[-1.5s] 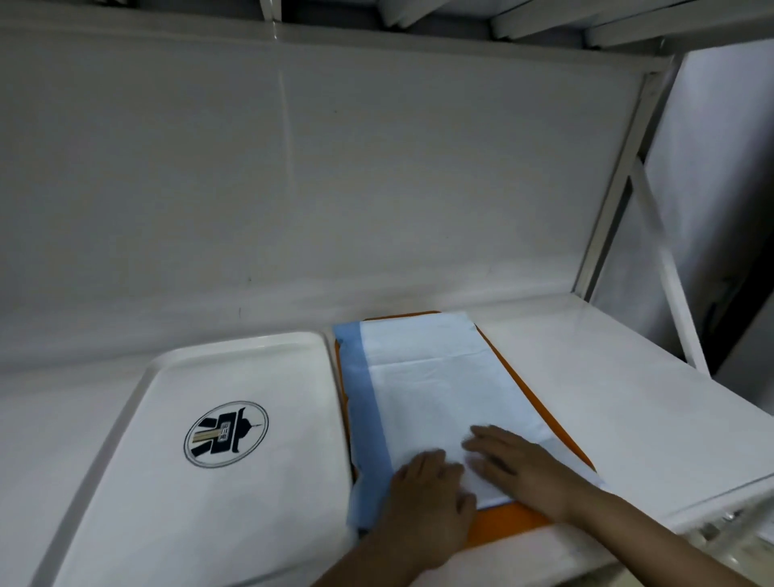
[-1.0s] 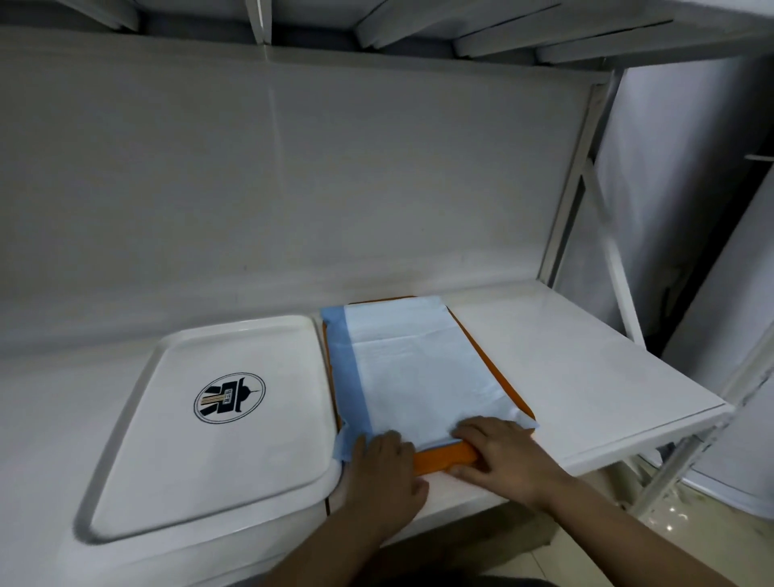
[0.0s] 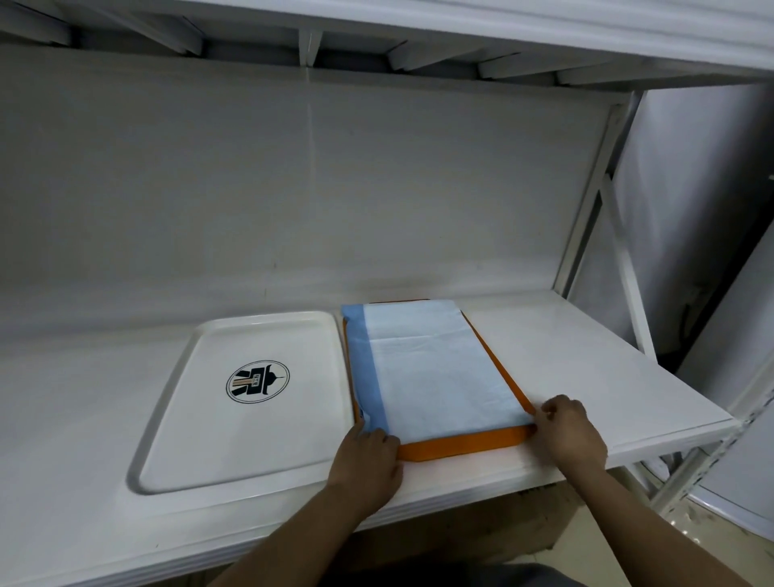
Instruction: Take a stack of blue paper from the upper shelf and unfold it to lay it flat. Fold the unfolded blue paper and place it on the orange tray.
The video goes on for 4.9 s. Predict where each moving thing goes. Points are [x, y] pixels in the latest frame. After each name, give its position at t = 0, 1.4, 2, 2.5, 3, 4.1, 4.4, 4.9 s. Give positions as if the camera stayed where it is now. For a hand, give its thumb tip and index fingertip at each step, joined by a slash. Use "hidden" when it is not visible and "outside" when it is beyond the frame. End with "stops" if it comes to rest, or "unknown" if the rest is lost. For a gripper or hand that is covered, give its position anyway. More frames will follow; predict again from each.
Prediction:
blue and white paper pad: hidden outside outside outside outside outside outside [145, 74]
left hand: [400, 460]/[390, 458] [386, 424]/[376, 409] [275, 338]/[274, 337] [94, 49]/[100, 104] outside outside outside outside
right hand: [534, 406]/[541, 411] [468, 390]/[479, 386] [388, 332]/[400, 326] [295, 118]/[324, 150] outside outside outside [418, 127]/[426, 148]

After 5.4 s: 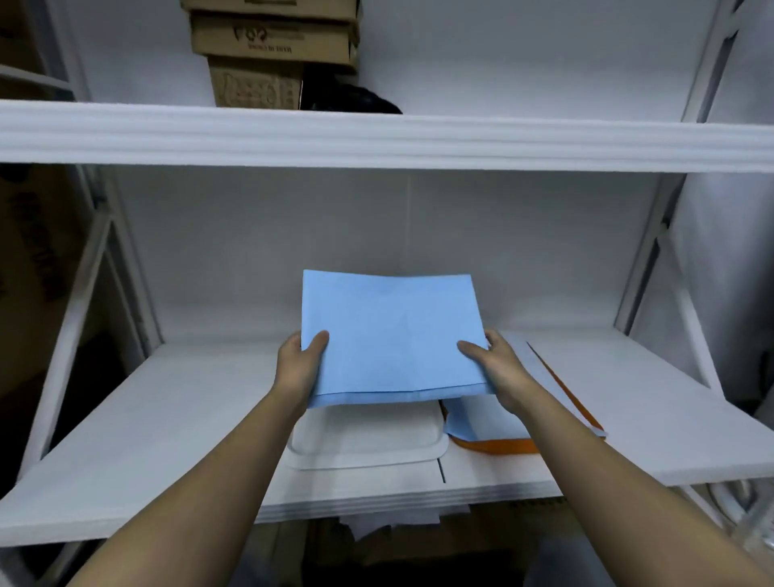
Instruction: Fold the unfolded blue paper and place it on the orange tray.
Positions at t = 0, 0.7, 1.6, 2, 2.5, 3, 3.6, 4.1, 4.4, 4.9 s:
blue and white paper pad: [393, 336] [484, 381] [517, 400] [514, 399] [492, 374] [480, 381] [436, 401] [432, 402] [427, 393] [363, 385]
left hand: [325, 330]/[329, 332] [423, 375]/[432, 361] [467, 402]/[462, 380] [470, 405]/[458, 379] [467, 343]/[461, 348] [375, 319]/[393, 340] [327, 410]/[319, 390] [357, 428]/[337, 409] [406, 384]/[375, 341] [276, 336]/[283, 339]
right hand: [458, 340]/[464, 331] [538, 369]/[543, 360] [576, 390]/[577, 387] [565, 384]/[574, 378] [505, 320]/[508, 315] [364, 355]/[365, 340] [446, 394]/[469, 373] [445, 374]/[450, 383] [396, 318]/[403, 323] [344, 270]/[356, 248]

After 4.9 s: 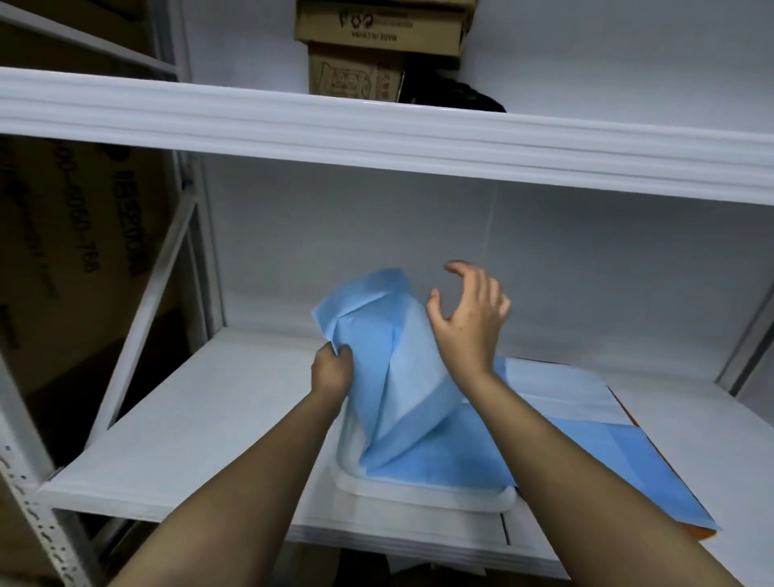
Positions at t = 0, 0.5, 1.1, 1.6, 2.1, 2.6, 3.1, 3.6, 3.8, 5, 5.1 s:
blue and white paper pad: [429, 418] [390, 432] [400, 432] [421, 439] [436, 434] [434, 440] [434, 440] [435, 438] [435, 441] [427, 396] [426, 395]
left hand: [342, 347]/[348, 351] [282, 359]/[292, 347] [244, 381]/[244, 391] [198, 433]/[168, 419] [336, 454]/[333, 423] [432, 487]/[428, 445] [433, 479]/[433, 447] [383, 425]/[390, 421] [366, 393]/[371, 383] [395, 358]/[385, 322] [396, 367]/[388, 328]
right hand: [431, 290]/[447, 266] [314, 369]/[333, 337] [236, 434]/[231, 403] [313, 451]/[301, 423] [398, 496]/[391, 472] [492, 481]/[484, 455] [520, 533]/[503, 500] [520, 479]/[508, 459] [524, 424]/[511, 409] [466, 360]/[474, 328] [465, 367]/[474, 333]

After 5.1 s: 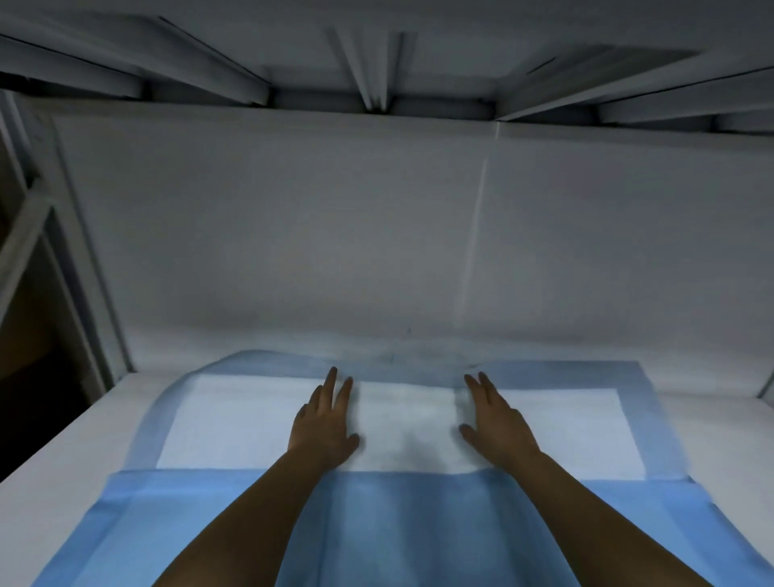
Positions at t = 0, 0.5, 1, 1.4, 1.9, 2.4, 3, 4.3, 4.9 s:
blue and white paper pad: [405, 470] [401, 488] [401, 488] [401, 488] [397, 490] [406, 524] outside outside outside
left hand: [361, 430]/[347, 372] [333, 491]/[311, 449] [328, 492]/[312, 445] [338, 492]/[331, 453] [298, 456]/[299, 446] [223, 535]/[249, 467] outside outside outside
right hand: [458, 422]/[467, 371] [459, 487]/[479, 446] [468, 493]/[485, 453] [461, 487]/[466, 455] [487, 488]/[483, 461] [556, 489]/[553, 474] outside outside outside

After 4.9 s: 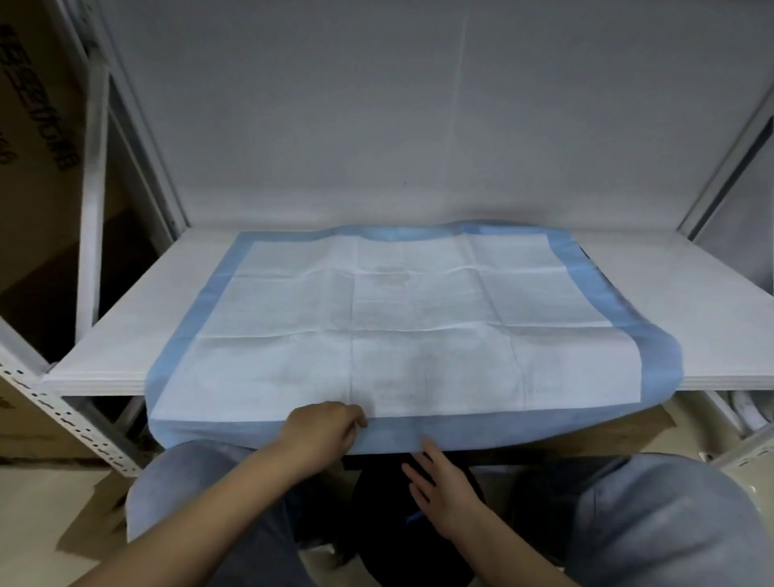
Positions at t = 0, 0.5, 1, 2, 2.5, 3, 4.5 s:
blue and white paper pad: [411, 329] [412, 329] [432, 301] [415, 261] [394, 251] [387, 263] [398, 255]
left hand: [357, 416]/[369, 410] [390, 374]/[412, 356] [409, 298]/[449, 277] [392, 166]/[394, 173] [333, 108]/[306, 116] [368, 97]/[333, 115] [391, 94]/[359, 112]
right hand: [417, 439]/[414, 447] [440, 402]/[440, 395] [469, 307]/[471, 296] [540, 7]/[531, 50] outside/[561, 17] [569, 27]/[559, 50] [569, 36]/[560, 39]

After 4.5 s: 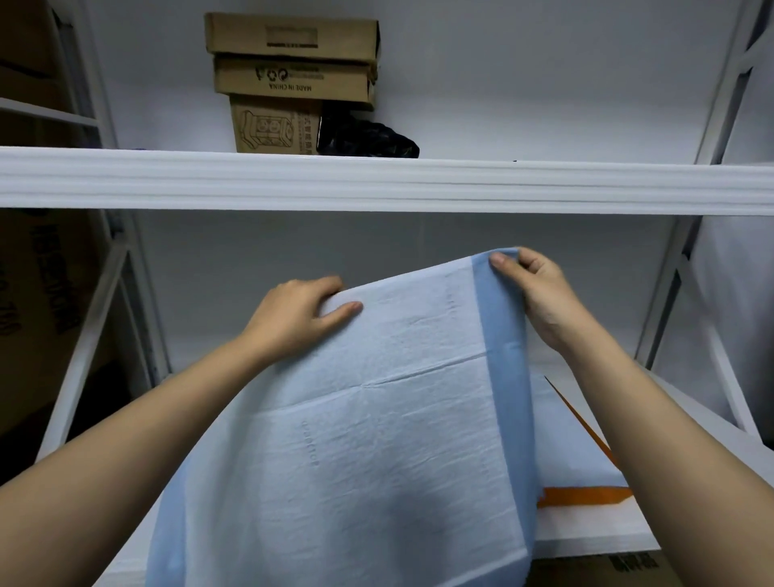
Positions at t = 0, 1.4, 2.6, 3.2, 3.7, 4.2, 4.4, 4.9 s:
blue and white paper pad: [369, 430] [423, 448] [445, 433] [445, 436] [444, 438] [443, 438] [440, 438] [437, 440]
left hand: [359, 301]/[335, 307] [314, 369]/[292, 367] [315, 368]/[316, 371] [286, 351]/[272, 338] [273, 375]/[275, 361] [272, 356]/[270, 360] [267, 341]/[276, 353] [262, 336]/[268, 351]
right hand: [489, 258]/[483, 259] [486, 306]/[492, 309] [527, 291]/[525, 292] [545, 292]/[543, 290] [549, 292]/[548, 288] [551, 290]/[547, 286] [553, 289]/[549, 286] [537, 293]/[535, 290]

